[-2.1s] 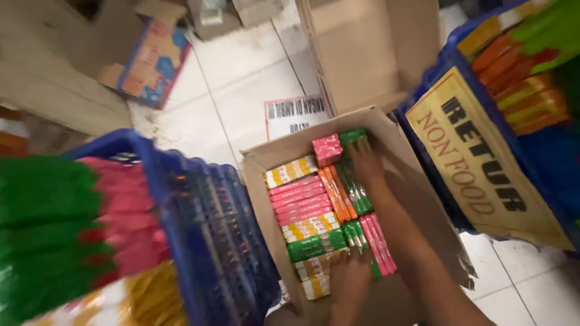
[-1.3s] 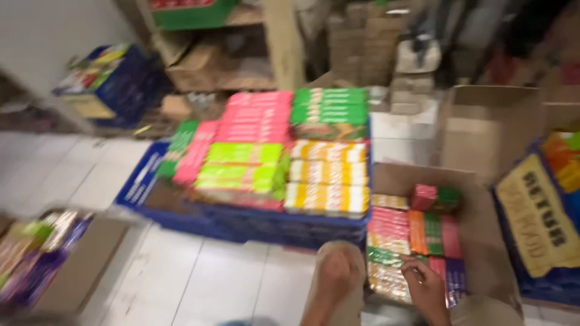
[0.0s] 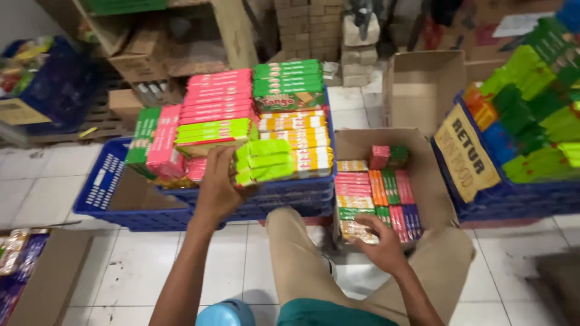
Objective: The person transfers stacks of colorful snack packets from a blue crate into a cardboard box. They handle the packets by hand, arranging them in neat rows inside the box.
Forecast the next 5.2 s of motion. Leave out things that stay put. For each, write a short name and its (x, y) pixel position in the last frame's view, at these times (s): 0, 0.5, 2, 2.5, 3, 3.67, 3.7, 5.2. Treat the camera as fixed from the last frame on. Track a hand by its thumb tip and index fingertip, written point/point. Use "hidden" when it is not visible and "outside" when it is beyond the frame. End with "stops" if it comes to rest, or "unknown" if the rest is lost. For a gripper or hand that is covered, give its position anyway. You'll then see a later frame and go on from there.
lime green wafer packet bundle: (263, 161) (386, 213) (369, 239) (365, 231) stops
lime green wafer packet bundle: (214, 135) (214, 135) (214, 135) (214, 135) (214, 135) (224, 130) (224, 131) (393, 185)
left hand: (260, 189)/(244, 147) (386, 224)/(377, 194) (352, 237)/(349, 233) (351, 234)/(350, 227) (332, 214)/(334, 207) (235, 145)/(235, 118) (236, 145)/(235, 118) (388, 191)/(373, 167)
right hand: (352, 242)/(356, 222) (383, 236)/(415, 202) (360, 248)/(356, 232) (365, 239)/(368, 229) (368, 244)/(368, 231) (341, 237)/(339, 225) (341, 237)/(339, 225) (394, 210)/(412, 169)

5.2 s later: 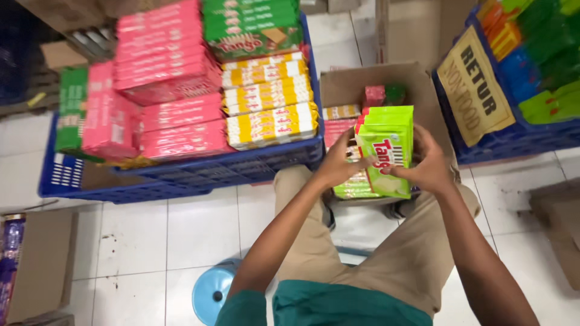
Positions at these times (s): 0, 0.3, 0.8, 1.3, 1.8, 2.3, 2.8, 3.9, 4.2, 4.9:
lime green wafer packet bundle: (386, 149) (379, 152) (359, 175) stops
pink wafer packet bundle: (166, 72) (166, 72) (166, 72) (166, 72) (166, 72) (166, 72) (174, 73) (259, 68) (378, 113) (377, 157)
left hand: (380, 161)/(362, 128) (347, 183)/(344, 171) (336, 199)/(335, 183) (337, 201)/(333, 185) (337, 193)/(339, 185) (274, 177)/(278, 172) (197, 99)/(189, 55) (266, 98)/(224, 30) (379, 140)/(357, 80) (338, 192)/(340, 175)
right hand: (387, 177)/(409, 126) (377, 169)/(383, 141) (352, 177)/(344, 166) (346, 189)/(342, 173) (346, 185)/(345, 173) (337, 207)/(332, 196) (331, 188)/(326, 176) (351, 165)/(360, 123) (375, 155)/(394, 93) (377, 166)/(372, 144)

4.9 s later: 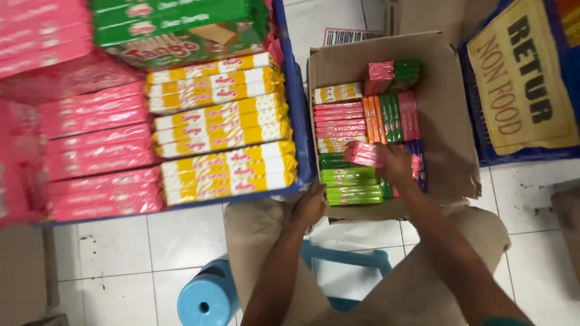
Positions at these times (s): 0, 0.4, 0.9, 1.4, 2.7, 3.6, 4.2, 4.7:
pink wafer packet bundle: (376, 157) (353, 158) (352, 157) (347, 155) stops
pink wafer packet bundle: (16, 163) (16, 163) (16, 163) (16, 163) outside outside (155, 258) (420, 193)
left hand: (328, 203)/(330, 182) (336, 203)/(337, 183) (337, 200)/(334, 179) (329, 200)/(333, 182) (44, 143)/outside outside (134, 298)/(99, 226) (337, 213)/(340, 190)
right hand: (376, 167)/(371, 141) (343, 166)/(338, 148) (341, 171)/(336, 151) (338, 187)/(333, 172) (260, 254)/(260, 254) (269, 225)/(266, 226) (226, 295)/(239, 157) (423, 175)/(468, 155)

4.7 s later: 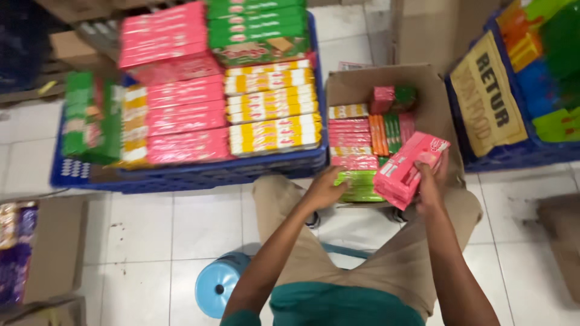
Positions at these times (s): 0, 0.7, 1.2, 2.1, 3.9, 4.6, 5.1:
pink wafer packet bundle: (411, 169) (371, 147) (361, 149) stops
dark green wafer packet bundle: (91, 118) (91, 118) hidden hidden (88, 121) (358, 194) (411, 167)
left hand: (349, 186)/(352, 169) (345, 177)/(336, 176) (346, 186)/(345, 176) (348, 175)/(353, 164) (99, 130)/(76, 120) (343, 186)/(356, 184) (354, 194)/(353, 175)
right hand: (413, 155)/(445, 143) (369, 131)/(384, 132) (352, 141)/(367, 141) (351, 172)/(349, 161) (286, 201)/(283, 194) (378, 191)/(357, 193) (420, 185)/(425, 158)

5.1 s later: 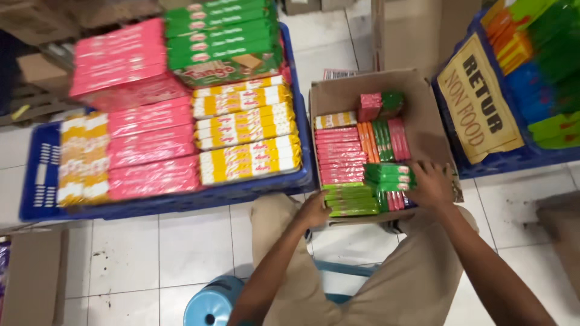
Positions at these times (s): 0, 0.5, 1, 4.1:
dark green wafer packet bundle: (394, 177) (363, 140) (345, 140) (338, 141)
left hand: (337, 208)/(335, 187) (328, 213)/(328, 186) (329, 217)/(332, 193) (253, 77)/(242, 33)
right hand: (406, 195)/(409, 166) (363, 147)/(361, 132) (337, 151)/(338, 137) (370, 221)/(371, 209)

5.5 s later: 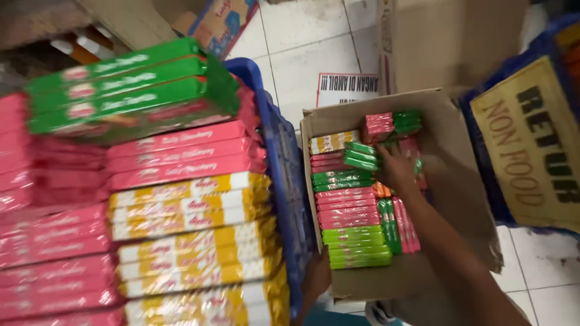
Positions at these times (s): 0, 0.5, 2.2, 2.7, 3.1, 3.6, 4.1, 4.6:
dark green wafer packet bundle: (376, 160) (341, 162) stops
dark green wafer packet bundle: (127, 93) (127, 93) (157, 87) (182, 74) (233, 77) (412, 253) (426, 218) (358, 142)
left hand: (325, 268)/(329, 244) (333, 265)/(329, 249) (149, 146)/(127, 77) (187, 100)/(182, 46) (230, 125)/(222, 57) outside (364, 266)/(369, 233) (328, 243)/(333, 222)
right hand: (374, 178)/(377, 147) (335, 175)/(329, 155) (375, 301)/(373, 279) unknown

